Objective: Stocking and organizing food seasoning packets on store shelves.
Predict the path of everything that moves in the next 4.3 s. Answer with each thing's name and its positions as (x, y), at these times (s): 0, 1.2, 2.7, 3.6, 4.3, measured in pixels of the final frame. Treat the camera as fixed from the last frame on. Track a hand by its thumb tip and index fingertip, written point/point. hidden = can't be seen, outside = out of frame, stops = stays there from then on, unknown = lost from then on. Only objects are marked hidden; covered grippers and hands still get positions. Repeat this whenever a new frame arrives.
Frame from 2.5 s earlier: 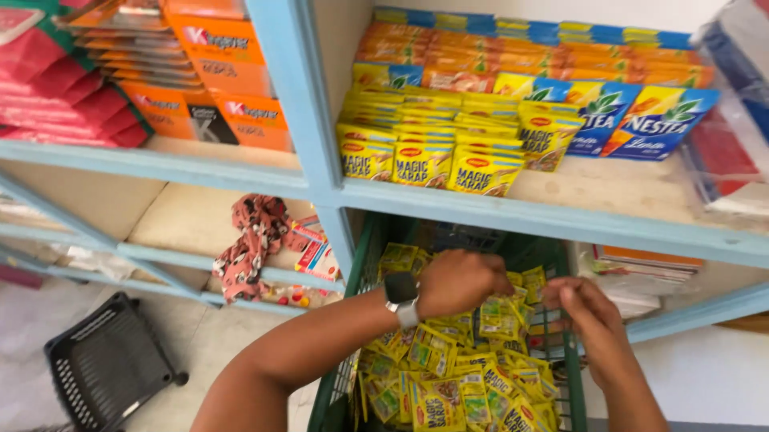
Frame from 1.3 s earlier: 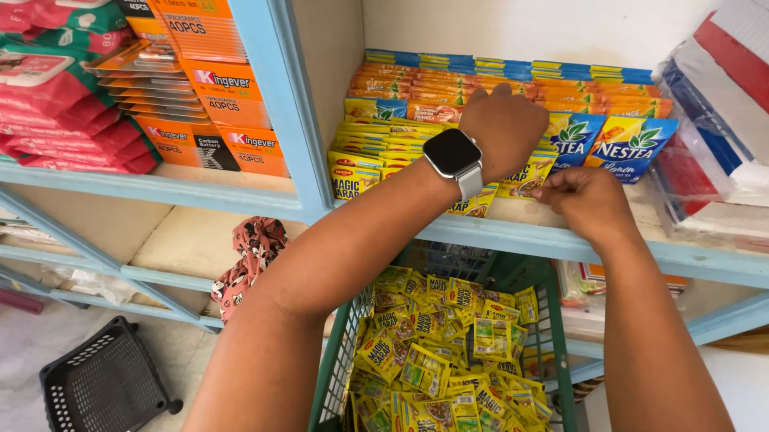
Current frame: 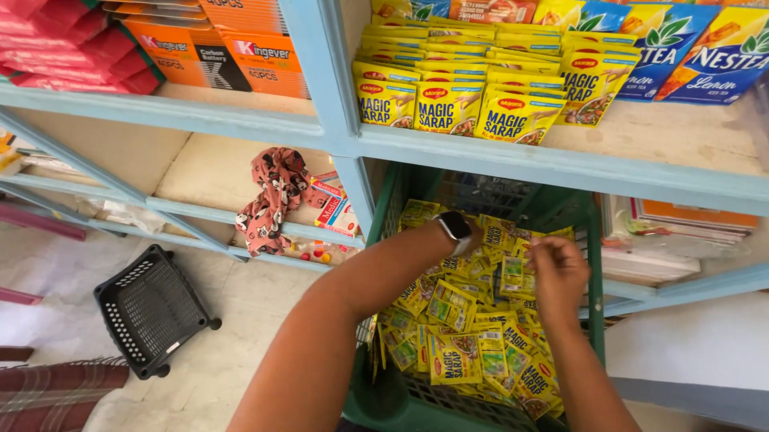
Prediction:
yellow Magic Sarap seasoning packet: hidden (509, 262) (604, 97) (608, 89) (608, 89)
left hand: (475, 252)/(479, 244) (483, 266)/(513, 257) (633, 35)/(643, 27) (501, 321)/(502, 305) (442, 263)/(452, 246)
right hand: (537, 243)/(538, 245) (505, 273)/(516, 265) (594, 127)/(636, 117) (668, 223)/(691, 238) (484, 292)/(485, 281)

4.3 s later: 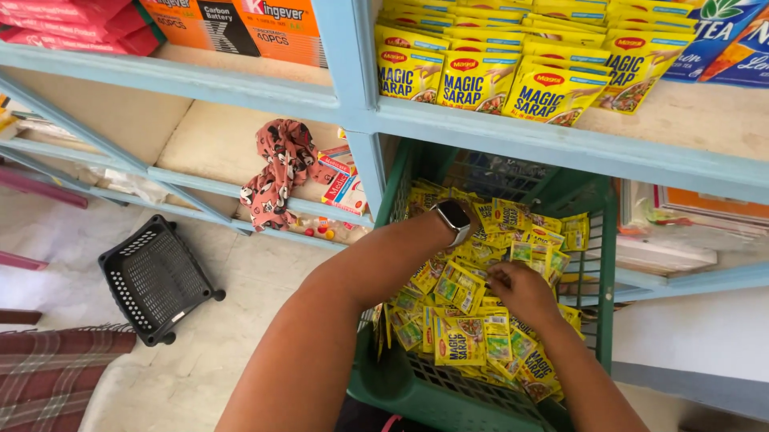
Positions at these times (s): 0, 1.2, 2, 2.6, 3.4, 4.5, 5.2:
yellow Magic Sarap seasoning packet: hidden (488, 239) (542, 262) (710, 79) (646, 82) (637, 83) (637, 83)
left hand: (447, 251)/(458, 234) (494, 230)/(510, 208) (537, 245)/(548, 240) outside (698, 21)/(698, 15) (490, 236)/(493, 230) (528, 256)/(526, 249)
right hand: (489, 282)/(491, 271) (538, 258)/(537, 251) (619, 270)/(617, 250) (720, 92)/(748, 91) (647, 96)/(685, 91) (515, 266)/(524, 248) (542, 269)/(556, 240)

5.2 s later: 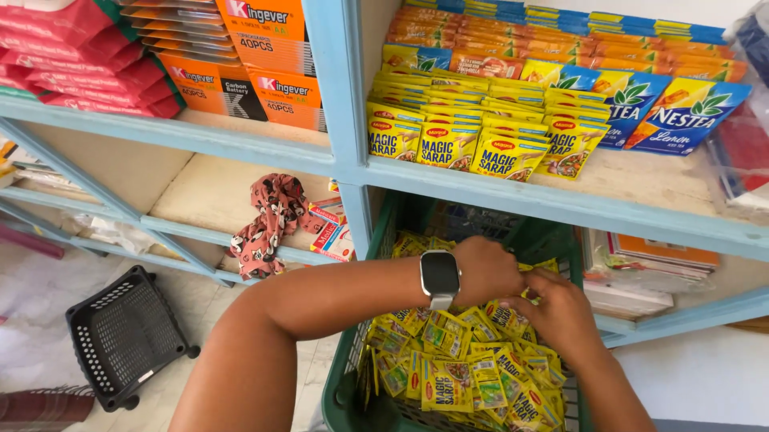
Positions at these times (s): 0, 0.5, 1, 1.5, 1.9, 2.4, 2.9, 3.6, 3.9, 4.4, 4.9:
yellow Magic Sarap seasoning packet: (519, 292) (614, 188) (572, 156) (569, 154) (572, 153) (570, 152) (568, 151) (568, 151) (568, 151) (568, 151) hidden
yellow Magic Sarap seasoning packet: hidden hidden hidden hidden hidden hidden hidden hidden (494, 291) (487, 311) (630, 186)
left hand: (494, 292)/(492, 286) (621, 157)/(623, 152) (589, 109)/(594, 103) (586, 108)/(587, 104) (587, 113)/(590, 108) (594, 128)/(602, 114) (490, 269)/(496, 262) (471, 295)/(479, 271) (477, 280)/(483, 269) (472, 306)/(482, 299) (634, 168)/(648, 153)
right hand: (507, 303)/(517, 277) (616, 211)/(623, 214) (580, 174)/(596, 175) (583, 170)/(604, 159) (561, 177)/(599, 171) (581, 166)/(611, 167) (535, 262)/(543, 275) (497, 301)/(499, 295) (517, 292)/(523, 279) (527, 307)/(524, 298) (644, 204)/(655, 200)

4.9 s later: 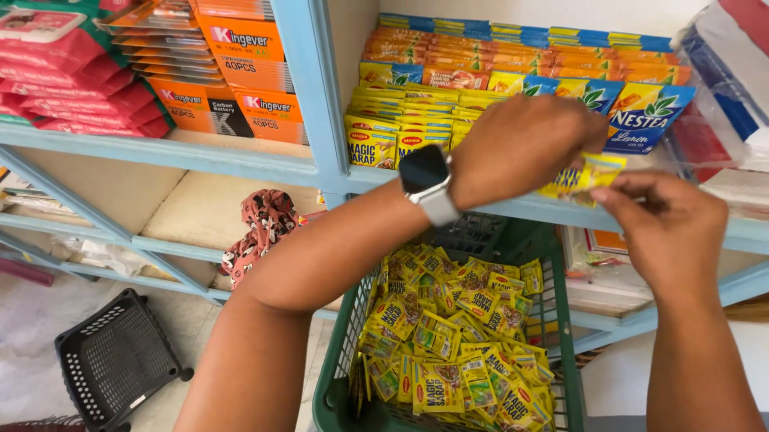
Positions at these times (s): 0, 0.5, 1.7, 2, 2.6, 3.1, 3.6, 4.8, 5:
yellow Magic Sarap seasoning packet: (583, 178) (543, 162) (534, 158) (534, 158) (534, 158) (534, 158) hidden hidden hidden
yellow Magic Sarap seasoning packet: hidden hidden hidden hidden (466, 289) (531, 243) (563, 163) (556, 162) (554, 162)
left hand: (579, 158)/(591, 144) (549, 127)/(550, 124) (476, 307)/(476, 295) (446, 267)/(439, 259) (454, 283)/(458, 267) (516, 260)/(515, 239) (556, 140)/(559, 135) (548, 129)/(545, 128) (559, 146)/(573, 131)
right hand: (600, 194)/(609, 191) (557, 172)/(563, 166) (575, 245)/(590, 258) (485, 295)/(490, 281) (499, 292)/(502, 279) (548, 258)/(551, 249) (581, 170)/(588, 164) (559, 171)/(573, 161) (604, 165)/(619, 160)

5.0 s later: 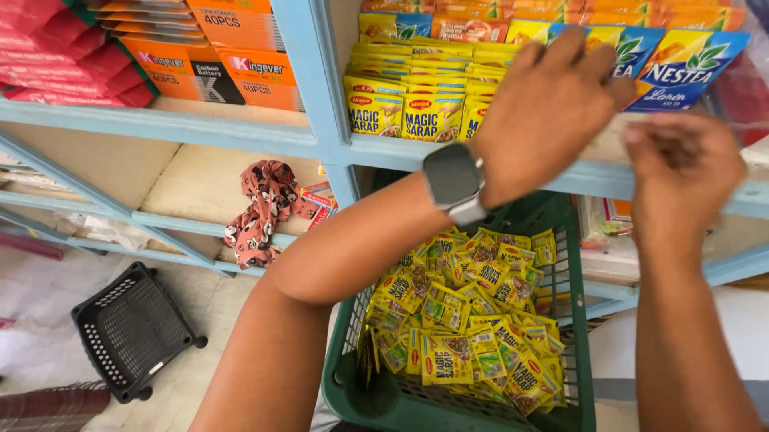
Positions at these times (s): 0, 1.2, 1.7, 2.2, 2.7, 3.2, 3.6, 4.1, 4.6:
yellow Magic Sarap seasoning packet: hidden (527, 273) (626, 217) (584, 137) (579, 131) (563, 131) stops
left hand: (584, 107)/(603, 89) (489, 266)/(498, 241) (583, 208)/(585, 200) (574, 107)/(580, 100) (566, 102)/(567, 95) (586, 204)/(583, 183) (469, 255)/(465, 244) (452, 280)/(460, 250) (485, 262)/(490, 251)
right hand: (633, 129)/(651, 123) (545, 271)/(548, 269) (632, 231)/(646, 227) (593, 144)/(606, 137) (569, 144)/(619, 125) (597, 161)/(659, 153) (501, 247)/(513, 243) (476, 280)/(479, 265) (488, 264)/(498, 251)

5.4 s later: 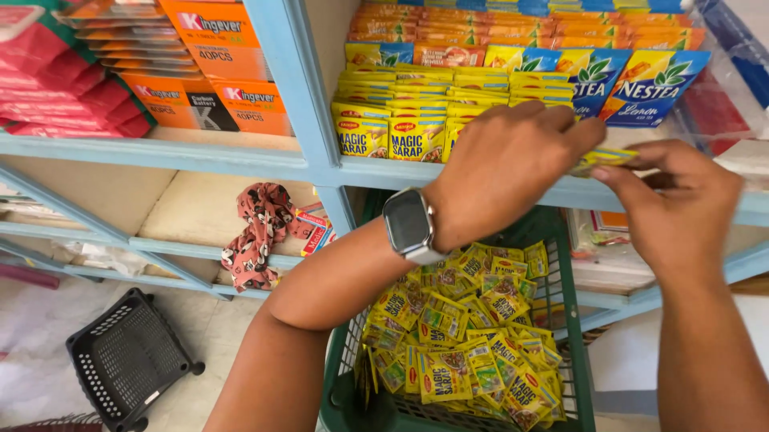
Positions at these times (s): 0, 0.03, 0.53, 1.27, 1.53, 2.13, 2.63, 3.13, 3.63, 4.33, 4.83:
yellow Magic Sarap seasoning packet: (603, 160) (596, 153) (562, 144) (543, 144) (543, 144) (543, 144) (543, 144) hidden hidden hidden hidden
yellow Magic Sarap seasoning packet: hidden hidden hidden hidden hidden (472, 262) (567, 221) (567, 145) (580, 136) (572, 141) (555, 151)
left hand: (564, 155)/(581, 139) (562, 146)/(577, 129) (534, 138)/(536, 129) (521, 276)/(539, 268) (456, 250)/(465, 247) (450, 254)/(466, 250) (530, 211)/(546, 202) (550, 122)/(560, 109) (556, 131)/(563, 116) (556, 147)/(564, 121) (536, 131)/(549, 120)
right hand: (600, 173)/(618, 167) (594, 164)/(611, 161) (557, 157)/(576, 147) (542, 241)/(555, 242) (498, 273)/(502, 263) (481, 276)/(487, 262) (581, 234)/(587, 233) (577, 153)/(583, 153) (557, 160)/(582, 158) (564, 157)/(580, 149) (564, 153)/(582, 142)

